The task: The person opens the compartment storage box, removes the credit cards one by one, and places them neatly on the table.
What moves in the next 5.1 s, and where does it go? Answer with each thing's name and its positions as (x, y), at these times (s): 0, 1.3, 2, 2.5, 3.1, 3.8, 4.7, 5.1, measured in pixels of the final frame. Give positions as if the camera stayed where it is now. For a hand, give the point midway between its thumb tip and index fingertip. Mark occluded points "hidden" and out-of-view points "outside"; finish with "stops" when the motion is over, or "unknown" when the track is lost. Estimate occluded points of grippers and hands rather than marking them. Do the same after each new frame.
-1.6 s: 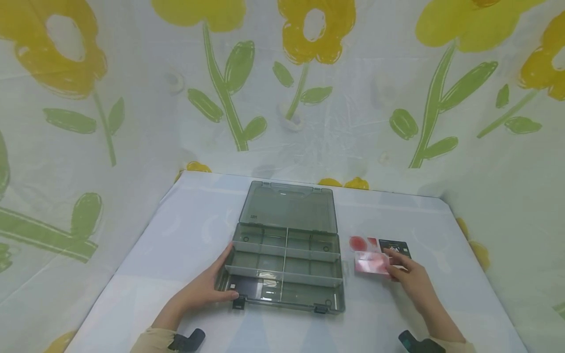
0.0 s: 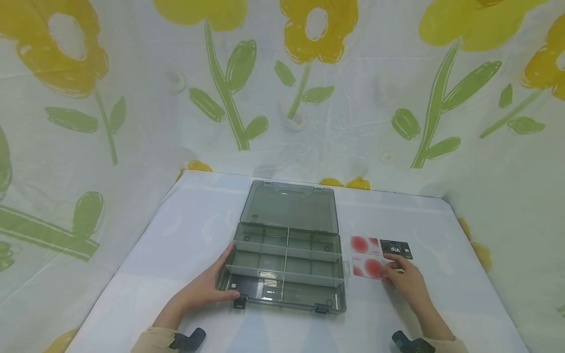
right hand: (383, 263) (344, 258) (306, 266) (269, 276) (249, 281) (248, 282) (248, 281) (244, 283)

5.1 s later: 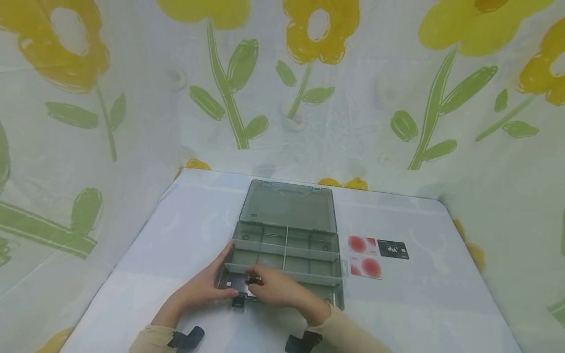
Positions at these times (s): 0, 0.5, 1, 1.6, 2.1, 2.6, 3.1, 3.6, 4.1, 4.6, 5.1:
plain black chip card: (239, 283) (239, 283) (238, 284) (239, 281) (239, 280) (237, 279) (236, 278) (236, 277) (237, 277) (240, 276) (246, 275)
right hand: (243, 281) (241, 284) (239, 283) (243, 283) (243, 279) (239, 275) (238, 275) (236, 275) (238, 274) (244, 271) (252, 269)

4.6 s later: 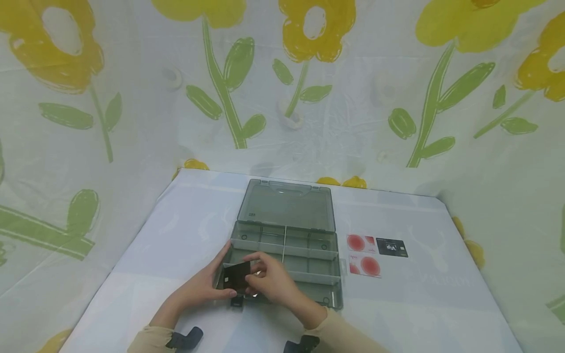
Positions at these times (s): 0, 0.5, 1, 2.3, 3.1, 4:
plain black chip card: (237, 276) (244, 274) (254, 271) (312, 266) (360, 264) (400, 267)
right hand: (242, 271) (250, 269) (263, 268) (322, 259) (373, 257) (415, 264)

